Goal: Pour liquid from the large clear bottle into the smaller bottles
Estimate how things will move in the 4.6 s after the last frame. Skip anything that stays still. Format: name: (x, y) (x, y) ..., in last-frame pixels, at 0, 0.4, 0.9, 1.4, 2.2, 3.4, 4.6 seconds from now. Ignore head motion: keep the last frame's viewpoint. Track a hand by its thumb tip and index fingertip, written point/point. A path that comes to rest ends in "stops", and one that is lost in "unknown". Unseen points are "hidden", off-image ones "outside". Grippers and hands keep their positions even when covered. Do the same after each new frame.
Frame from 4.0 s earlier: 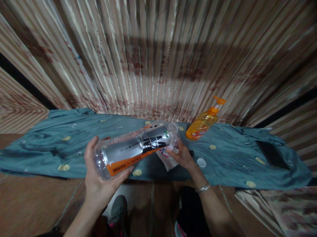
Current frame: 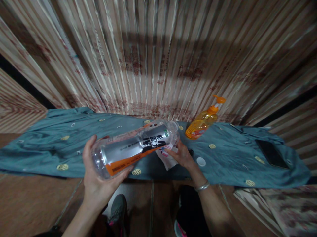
left hand: (134, 164)/(96, 134) (134, 165)/(96, 134) (134, 165)/(95, 133) (135, 168)/(95, 133) (121, 171)/(91, 135) (118, 170)/(90, 136) unknown

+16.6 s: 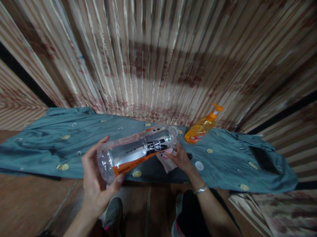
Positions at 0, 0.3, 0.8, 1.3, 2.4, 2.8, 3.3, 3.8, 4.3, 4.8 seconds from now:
left hand: (123, 170)/(104, 143) (124, 170)/(104, 143) (123, 171)/(104, 144) (123, 170)/(104, 143) (122, 167)/(98, 140) (128, 168)/(103, 141) (127, 170)/(106, 145) stops

